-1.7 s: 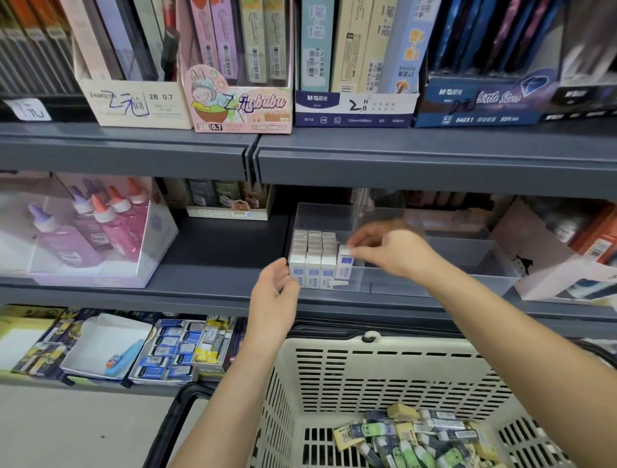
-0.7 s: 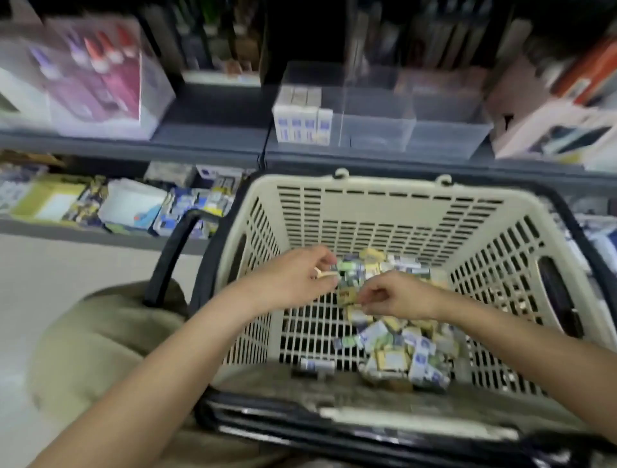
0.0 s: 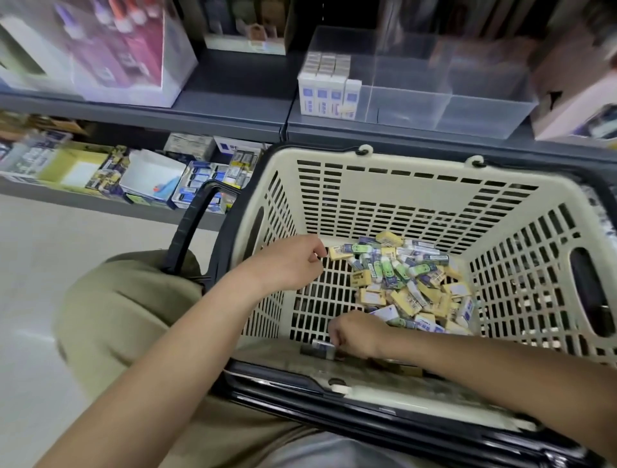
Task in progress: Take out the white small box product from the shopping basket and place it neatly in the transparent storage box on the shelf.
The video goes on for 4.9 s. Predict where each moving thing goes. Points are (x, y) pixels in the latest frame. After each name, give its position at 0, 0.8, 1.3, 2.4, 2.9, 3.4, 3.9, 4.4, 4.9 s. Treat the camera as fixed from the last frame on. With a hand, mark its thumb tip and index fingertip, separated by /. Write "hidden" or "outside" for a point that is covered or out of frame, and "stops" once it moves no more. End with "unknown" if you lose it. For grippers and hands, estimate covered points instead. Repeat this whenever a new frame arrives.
bunch of white eraser boxes: hidden (350, 296) (379, 286) (381, 298) (374, 281) (379, 256) (370, 224) (373, 231) (372, 183)
small white and blue eraser box: hidden hidden (432, 328) (432, 328) (408, 303) hidden hidden hidden hidden
small white and blue eraser box: hidden hidden hidden hidden hidden (421, 247) (417, 253) (409, 250) (400, 191)
left hand: (319, 260)/(325, 254) (367, 277)/(367, 278) (393, 276)/(384, 277) (402, 307)/(398, 295) (398, 288)/(381, 268) (399, 258)/(387, 246) (390, 224)/(377, 217) (391, 230)/(379, 225) (388, 179)/(384, 172)
right hand: (343, 341)/(335, 343) (388, 319)/(386, 305) (395, 300)/(402, 301) (423, 325)/(431, 315) (417, 302)/(415, 294) (435, 253)/(434, 249) (415, 258)/(424, 250) (406, 255)/(414, 250) (399, 192)/(388, 195)

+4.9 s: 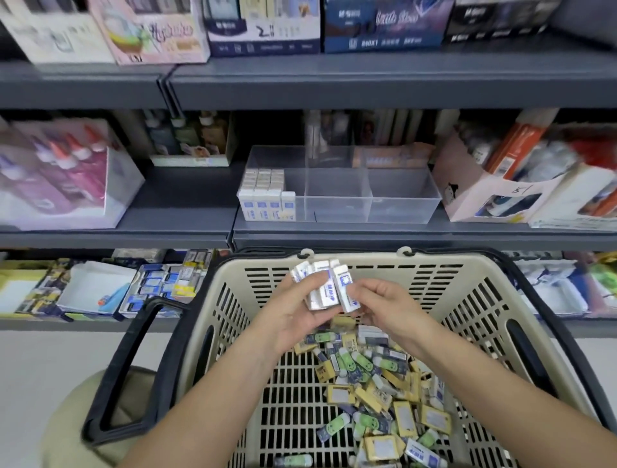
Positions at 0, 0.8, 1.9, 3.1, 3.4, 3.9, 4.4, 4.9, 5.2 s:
bunch of white eraser boxes: (318, 284) (281, 225) (257, 217) (281, 223) (254, 213) (254, 210) (256, 211) (260, 212) (254, 204)
small white and blue eraser box: (345, 288) (323, 240) (289, 188) (287, 189) (287, 189) (287, 189) hidden hidden hidden
small white and blue eraser box: hidden hidden hidden (300, 223) (298, 181) (290, 183) hidden hidden hidden
small white and blue eraser box: hidden hidden hidden hidden hidden (266, 210) (277, 209) (280, 193) (284, 193)
left hand: (332, 281)/(328, 269) (298, 217)/(291, 208) (273, 206)/(265, 200) (295, 215)/(300, 210) (268, 206)/(263, 201) (264, 203)/(259, 200) (272, 202)/(269, 198) (272, 197)/(277, 196) (276, 203)/(270, 196)
right hand: (344, 290)/(335, 293) (326, 239)/(325, 227) (290, 180)/(283, 180) (300, 219)/(297, 205) (307, 171)/(309, 169) (291, 180)/(287, 180) (273, 191)/(272, 196) (283, 175)/(275, 174) (286, 177)/(287, 177)

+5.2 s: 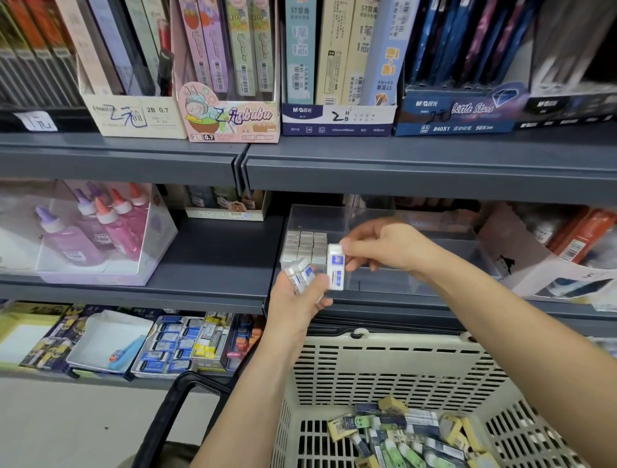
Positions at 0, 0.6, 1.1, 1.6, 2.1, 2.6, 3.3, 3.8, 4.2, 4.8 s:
small white and blue eraser box: (335, 266) (333, 248) hidden hidden hidden hidden hidden hidden hidden hidden
small white and blue eraser box: hidden hidden (319, 281) (330, 268) (335, 242) hidden hidden hidden hidden hidden
small white and blue eraser box: hidden hidden hidden (294, 274) (304, 283) (321, 277) (337, 224) (338, 232) (334, 240) hidden
left hand: (325, 275)/(318, 267) (305, 276)/(308, 268) (319, 271)/(320, 265) (317, 274)/(318, 269) (305, 278)/(309, 270) (326, 280)/(333, 264) (314, 281)/(304, 263) (314, 281)/(304, 263) (315, 281)/(304, 265) (400, 373)/(410, 376)
right hand: (338, 249)/(339, 250) (337, 245)/(332, 244) (313, 258)/(317, 264) (335, 251)/(332, 247) (336, 235)/(331, 233) (308, 254)/(317, 266) (340, 217)/(337, 210) (341, 220)/(339, 218) (342, 234)/(337, 239) (423, 373)/(427, 386)

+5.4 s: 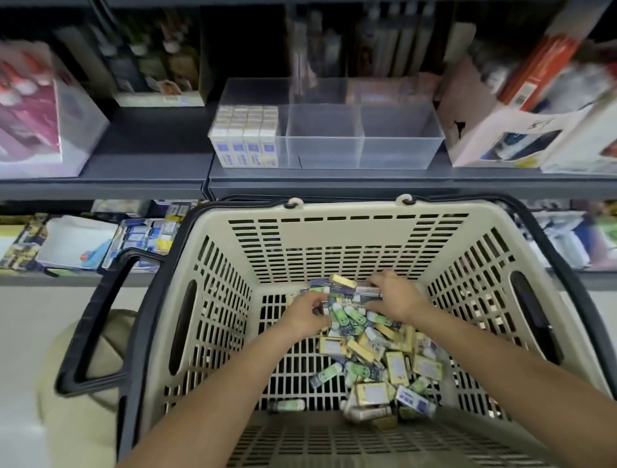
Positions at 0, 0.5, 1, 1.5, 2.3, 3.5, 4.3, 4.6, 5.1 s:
bunch of white eraser boxes: hidden hidden (317, 330) (305, 321) (301, 371) (304, 299) (313, 318) (336, 338) (333, 331)
small white and blue eraser box: (367, 291) (363, 297) (330, 301) (327, 316) (341, 326) hidden hidden hidden hidden
small white and blue eraser box: hidden hidden hidden hidden hidden hidden (347, 346) (334, 347) hidden
left hand: (330, 316)/(326, 298) (322, 299)/(322, 296) (337, 287)/(340, 304) (301, 264)/(328, 293) (315, 353)/(310, 345) (322, 294)/(319, 293) (337, 322)/(334, 318) (353, 342)/(356, 336) (349, 341)/(347, 320)
right hand: (362, 302)/(367, 280) (357, 306)/(358, 295) (339, 300)/(337, 289) (329, 303)/(328, 304) (340, 313)/(338, 309) (364, 371)/(356, 346) (351, 351)/(342, 337) (362, 355)/(367, 338) (409, 404)/(417, 393)

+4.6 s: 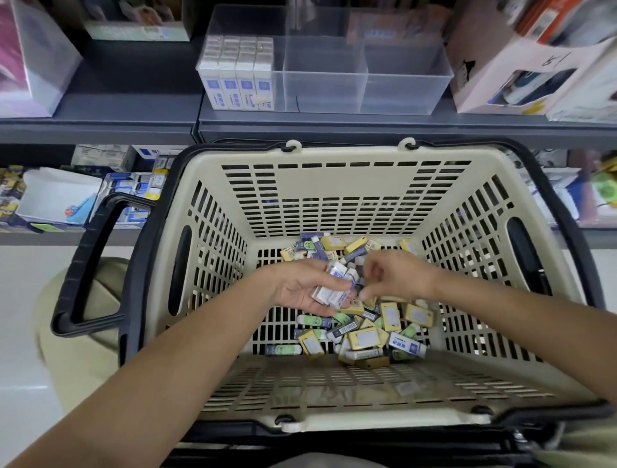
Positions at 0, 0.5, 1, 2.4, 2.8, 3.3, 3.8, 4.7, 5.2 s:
bunch of white eraser boxes: (334, 286) (330, 280) (328, 282) (330, 259) (320, 252) (322, 249) (273, 214) (275, 220) (278, 234)
small white and blue eraser box: hidden hidden hidden (382, 282) (345, 242) (339, 258) hidden hidden hidden
left hand: (350, 289)/(352, 284) (346, 289)/(344, 271) (345, 293)/(342, 276) (351, 267)/(344, 253) (340, 257)/(337, 246) (345, 244)/(342, 244) (298, 206)/(286, 208) (298, 212)/(286, 218) (303, 229)/(288, 225)
right hand: (358, 302)/(363, 286) (400, 346)/(407, 338) (395, 346)/(384, 340) (385, 300)/(388, 280) (347, 263)/(344, 247) (344, 231)/(344, 230) (293, 317)/(285, 308) (316, 267)/(321, 239) (325, 273)/(329, 253)

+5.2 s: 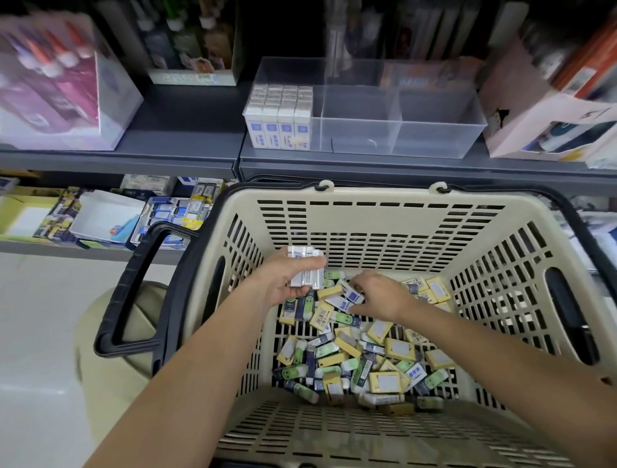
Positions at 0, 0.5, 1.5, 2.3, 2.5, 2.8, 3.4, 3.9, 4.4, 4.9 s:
bunch of white eraser boxes: (306, 267) (305, 267) (321, 232) (258, 130) (265, 132) (268, 136) (268, 137) (268, 137) (268, 134) (261, 135)
small white and blue eraser box: (351, 292) (339, 297) (356, 198) (334, 104) (328, 103) (327, 99) (327, 89) (318, 117) (313, 118) (309, 120)
small white and blue eraser box: hidden hidden hidden hidden hidden (292, 144) (291, 143) (291, 145) (295, 142) (321, 81)
left hand: (331, 263)/(316, 257) (329, 260)/(312, 255) (338, 233)/(341, 230) (277, 123)/(256, 108) (283, 126)/(262, 110) (285, 130)/(264, 112) (286, 131)/(265, 114) (286, 132)/(265, 115) (291, 125)/(275, 113) (284, 124)/(267, 115)
right hand: (349, 307)/(354, 286) (338, 312)/(346, 309) (346, 208)/(334, 199) (340, 107)/(339, 88) (338, 82)/(345, 93) (327, 60)/(344, 89) (322, 77)/(323, 70) (311, 100)/(315, 96) (279, 141)/(274, 113) (330, 76)/(328, 57)

